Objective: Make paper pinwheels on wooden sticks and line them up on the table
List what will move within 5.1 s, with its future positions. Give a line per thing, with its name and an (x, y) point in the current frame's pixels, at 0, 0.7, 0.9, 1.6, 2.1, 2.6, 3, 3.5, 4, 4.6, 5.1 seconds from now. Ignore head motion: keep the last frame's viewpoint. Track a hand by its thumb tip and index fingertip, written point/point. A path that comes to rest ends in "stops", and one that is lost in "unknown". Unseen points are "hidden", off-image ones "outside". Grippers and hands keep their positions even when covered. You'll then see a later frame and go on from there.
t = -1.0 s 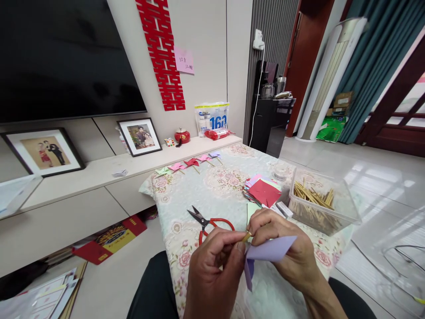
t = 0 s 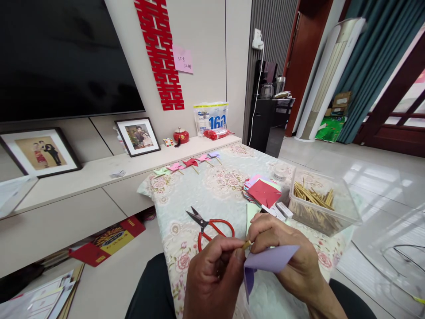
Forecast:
purple paper pinwheel: (267, 262) (267, 265) (267, 264) (265, 263) (272, 267) (259, 247) (231, 233) (229, 232) (227, 228) (241, 232) (226, 224)
wooden stick: (245, 246) (246, 250) (245, 250) hidden hidden (247, 244) (240, 254) (233, 265) (227, 275) (230, 273) (233, 271)
right hand: (254, 246)/(253, 258) (255, 250)/(255, 262) (254, 251)/(255, 262) (260, 251)/(254, 253) (260, 245)/(255, 260) (253, 240)/(251, 246) (238, 230)/(235, 226) (247, 225)/(233, 221) (255, 218)/(241, 212) (238, 227)/(245, 231) (247, 218)/(245, 221)

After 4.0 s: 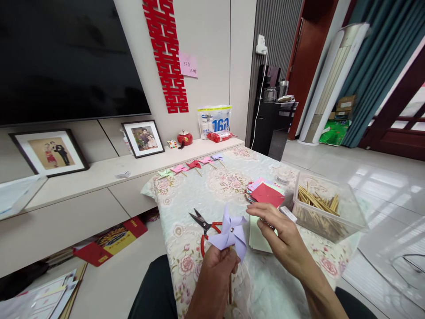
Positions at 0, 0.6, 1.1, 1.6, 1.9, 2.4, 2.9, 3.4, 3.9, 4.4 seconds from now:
purple paper pinwheel: (231, 231) (245, 236) (229, 227) (234, 227) (228, 224) (231, 226) (232, 226) (209, 210) (204, 206) (226, 148)
wooden stick: (230, 279) (234, 277) (237, 275) (239, 275) (236, 269) (238, 278) (241, 280) (224, 242) (219, 230) (232, 162)
left hand: (243, 246)/(239, 248) (244, 253)/(247, 236) (243, 243)/(237, 238) (245, 246)/(241, 244) (241, 239)/(236, 232) (247, 246)/(240, 236) (247, 248)/(241, 236) (224, 222)/(220, 220) (212, 215)/(210, 216) (205, 199)/(204, 197)
right hand: (260, 222)/(245, 216) (242, 230)/(249, 235) (251, 221)/(249, 225) (243, 227)/(247, 235) (243, 227)/(246, 222) (242, 236)/(236, 235) (241, 235)/(235, 233) (236, 234)/(233, 242) (227, 241)/(230, 249) (231, 167)/(233, 170)

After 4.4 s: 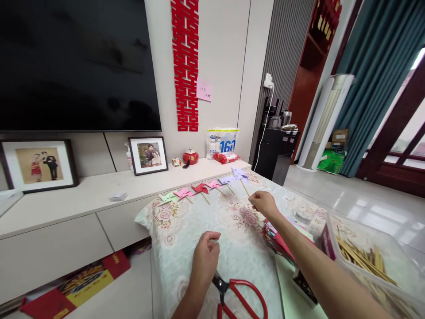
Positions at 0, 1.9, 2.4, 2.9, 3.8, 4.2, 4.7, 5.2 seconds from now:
wooden stick: (247, 191) (242, 184) stops
red paper square: (282, 243) (282, 243) (282, 243) (282, 243) (293, 239) (291, 239) stops
red-handled scissors: (227, 290) (227, 290) (227, 290) (227, 290) (227, 290) (227, 290) (214, 282) (212, 280)
right hand: (249, 198)/(250, 201) (240, 181)/(242, 180) unknown

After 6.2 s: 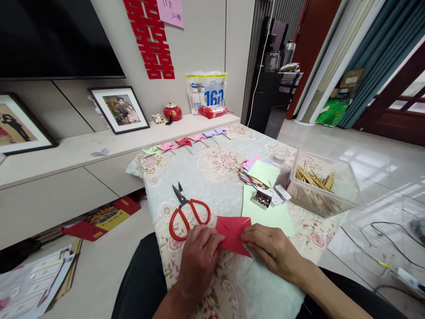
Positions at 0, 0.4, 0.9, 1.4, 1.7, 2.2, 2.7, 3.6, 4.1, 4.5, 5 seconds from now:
red paper square: (233, 235) (233, 244) (235, 254) (240, 262) (241, 263) (246, 254) (246, 250) (246, 250) (246, 250) (246, 253) (249, 258)
left hand: (218, 239)/(226, 238) (219, 251)/(225, 250) (216, 258)/(225, 256) (226, 271)/(239, 271) (219, 254)/(234, 256) (232, 244)/(234, 226) (233, 243)/(238, 228) (251, 283)/(255, 263) (251, 283)/(253, 261) (252, 284)/(253, 260) (246, 278)/(246, 250)
right hand: (251, 242)/(240, 243) (250, 255)/(241, 258) (253, 241)/(246, 239) (249, 249)/(241, 253) (250, 248)/(242, 253) (253, 232)/(243, 234) (256, 252)/(246, 225) (264, 257)/(251, 248) (267, 252)/(253, 242) (256, 255)/(245, 236) (255, 247)/(243, 232)

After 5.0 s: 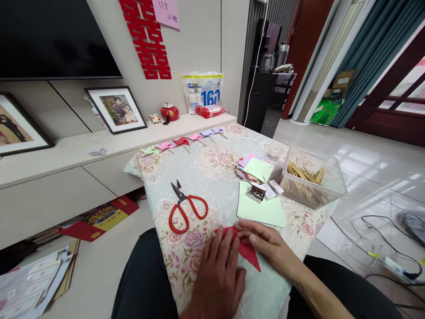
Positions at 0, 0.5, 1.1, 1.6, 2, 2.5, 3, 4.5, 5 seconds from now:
red paper square: (244, 246) (242, 246) (243, 244) (242, 248) (241, 246) (242, 242) (242, 244) (239, 240) (235, 240)
left hand: (241, 263)/(241, 239) (242, 265)/(239, 247) (235, 264)/(239, 248) (223, 268)/(228, 249) (224, 259)/(221, 245) (240, 241)/(235, 233) (235, 237)/(229, 219) (240, 233)/(237, 240) (235, 224)/(234, 233)
right hand: (249, 235)/(239, 223) (251, 233)/(238, 223) (252, 225)/(248, 225) (250, 228)/(249, 235) (248, 225)/(250, 233) (249, 223)/(251, 231) (248, 223)/(250, 231) (242, 225)/(241, 227) (246, 227)/(236, 232)

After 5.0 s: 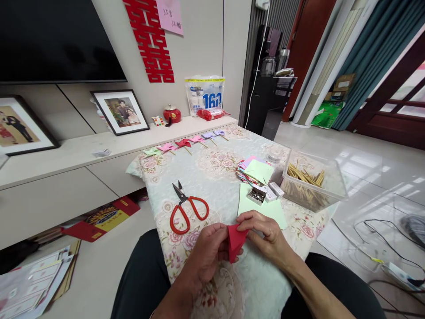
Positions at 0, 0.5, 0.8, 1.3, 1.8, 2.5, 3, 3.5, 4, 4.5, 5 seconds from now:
red paper square: (235, 241) (231, 240) (234, 233) (233, 238) (233, 237) (230, 243) (232, 243) (229, 244) (232, 243) (229, 245) (229, 228)
left hand: (236, 225)/(234, 234) (234, 226)/(234, 232) (227, 227)/(230, 223) (234, 239)/(238, 225) (227, 237)/(231, 242) (227, 271)/(234, 250) (224, 270)/(228, 248) (224, 270)/(227, 247) (218, 269)/(218, 243) (219, 269)/(214, 240) (224, 243)/(225, 232)
right hand: (246, 229)/(237, 233) (249, 233)/(232, 232) (253, 219)/(241, 211) (237, 230)/(238, 239) (245, 235)/(238, 238) (240, 275)/(232, 246) (245, 260)/(240, 239) (240, 270)/(232, 242) (253, 240)/(245, 228) (245, 240)/(237, 241) (238, 227)/(237, 227)

